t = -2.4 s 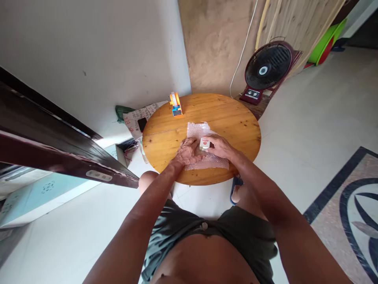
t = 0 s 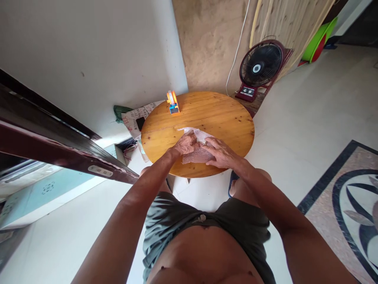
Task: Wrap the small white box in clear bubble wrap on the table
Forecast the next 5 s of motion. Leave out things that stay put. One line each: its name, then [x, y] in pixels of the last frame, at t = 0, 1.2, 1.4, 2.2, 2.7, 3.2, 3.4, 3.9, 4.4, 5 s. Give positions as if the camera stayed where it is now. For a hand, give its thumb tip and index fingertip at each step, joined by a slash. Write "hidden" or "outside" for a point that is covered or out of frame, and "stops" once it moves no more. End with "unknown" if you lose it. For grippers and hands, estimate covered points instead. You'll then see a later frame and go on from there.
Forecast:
clear bubble wrap sheet: [199, 148] [198, 135] [200, 137] [197, 133] [200, 134] [203, 135] [197, 131] stops
left hand: [202, 143]/[204, 138] [197, 138]/[196, 139] [196, 136]/[193, 139] [207, 155]/[208, 140] [206, 154]/[208, 141] [202, 139]/[205, 140] [203, 137]/[209, 134] [204, 140]/[209, 138] [207, 145]/[207, 137] [208, 142]/[208, 138]
right hand: [205, 164]/[200, 147] [207, 135]/[207, 136] [207, 135]/[208, 136] [208, 135]/[209, 137] [218, 135]/[220, 131] [205, 146]/[206, 135] [208, 138]/[207, 131] [210, 135]/[204, 131] [212, 139]/[214, 134] [213, 134]/[214, 135]

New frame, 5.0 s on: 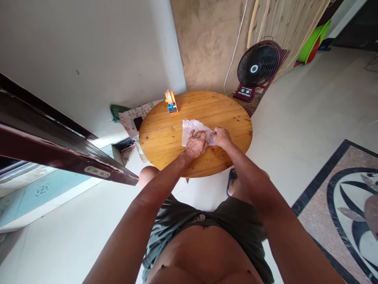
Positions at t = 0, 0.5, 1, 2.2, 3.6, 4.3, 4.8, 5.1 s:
left hand: [207, 141]/[207, 138] [207, 143]/[208, 136] [208, 143]/[208, 138] [206, 144]/[204, 125] [201, 142]/[200, 121] [203, 130]/[205, 124] [193, 126]/[189, 117] [178, 142]/[175, 139]
right hand: [211, 133]/[212, 135] [209, 137]/[211, 136] [208, 135]/[210, 135] [205, 130]/[205, 133] [202, 136]/[199, 131] [200, 141]/[197, 136] stops

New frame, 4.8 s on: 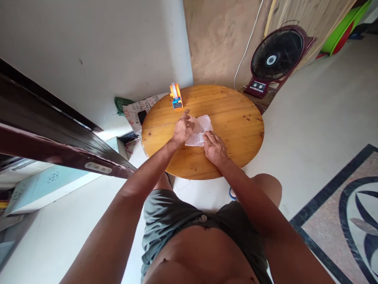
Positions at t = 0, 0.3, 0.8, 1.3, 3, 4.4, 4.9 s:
clear bubble wrap sheet: [199, 130] [198, 131] [199, 130] [198, 130] [201, 129] [205, 125] [205, 126]
left hand: [198, 124]/[195, 114] [181, 141]/[179, 137] [198, 142]/[191, 137] [199, 143]/[187, 131] [197, 136]/[197, 139] [202, 133]/[203, 137] [205, 134]/[205, 137]

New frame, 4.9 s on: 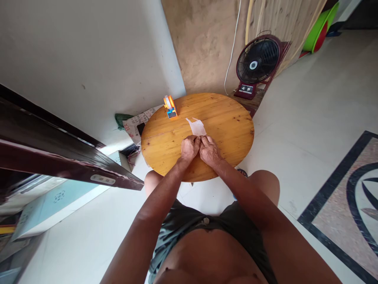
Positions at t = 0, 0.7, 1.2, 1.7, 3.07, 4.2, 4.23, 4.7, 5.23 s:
left hand: [199, 137]/[199, 140] [203, 142]/[202, 140] [205, 147]/[202, 140] stops
right hand: [200, 145]/[196, 140] [203, 146]/[197, 141] [205, 136]/[199, 131] [199, 134]/[200, 129] unknown

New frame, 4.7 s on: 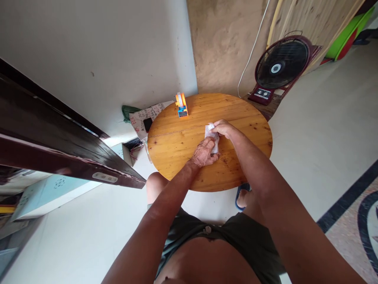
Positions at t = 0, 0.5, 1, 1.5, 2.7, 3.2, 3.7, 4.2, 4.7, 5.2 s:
clear bubble wrap sheet: [212, 136] [213, 137] [213, 139] [213, 141] [213, 148] [213, 150] [212, 149] [211, 150] [211, 151] [211, 147]
left hand: [218, 154]/[217, 145] [217, 153]/[214, 147] [217, 155]/[216, 146] [214, 155]/[214, 146] [212, 154]/[213, 147] [213, 154]/[213, 149] [213, 154]/[212, 149] [209, 157]/[207, 146] [208, 156]/[211, 150] [212, 145]/[209, 141]
right hand: [207, 133]/[212, 131] [209, 135]/[212, 134] [209, 135]/[212, 134] [210, 134]/[211, 133] [213, 143]/[210, 144] [215, 147]/[211, 148] [216, 150]/[211, 151] [215, 153]/[209, 153] [220, 158]/[209, 153] [219, 148]/[208, 143]

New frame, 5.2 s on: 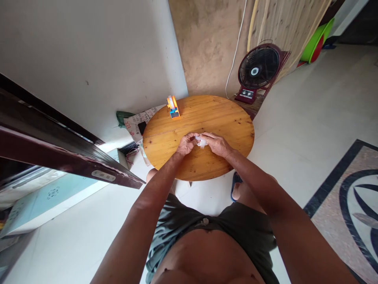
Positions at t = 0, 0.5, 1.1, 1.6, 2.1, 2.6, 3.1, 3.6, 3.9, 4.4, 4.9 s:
left hand: [201, 139]/[199, 137] [200, 136]/[201, 131] [201, 140]/[201, 131] [200, 140]/[201, 131] [200, 140]/[200, 131] [200, 140]/[200, 131] [200, 141]/[200, 130] [196, 138]/[187, 123] [199, 140]/[194, 127] [198, 146]/[199, 136] [193, 152]/[195, 140]
right hand: [208, 141]/[198, 137] [208, 136]/[199, 132] [208, 138]/[200, 135] [204, 139]/[201, 137] [203, 138]/[201, 137] [202, 139]/[201, 136] [204, 141]/[200, 128] [205, 142]/[206, 124] [203, 141]/[204, 126] [207, 144]/[202, 135] [213, 146]/[208, 138]

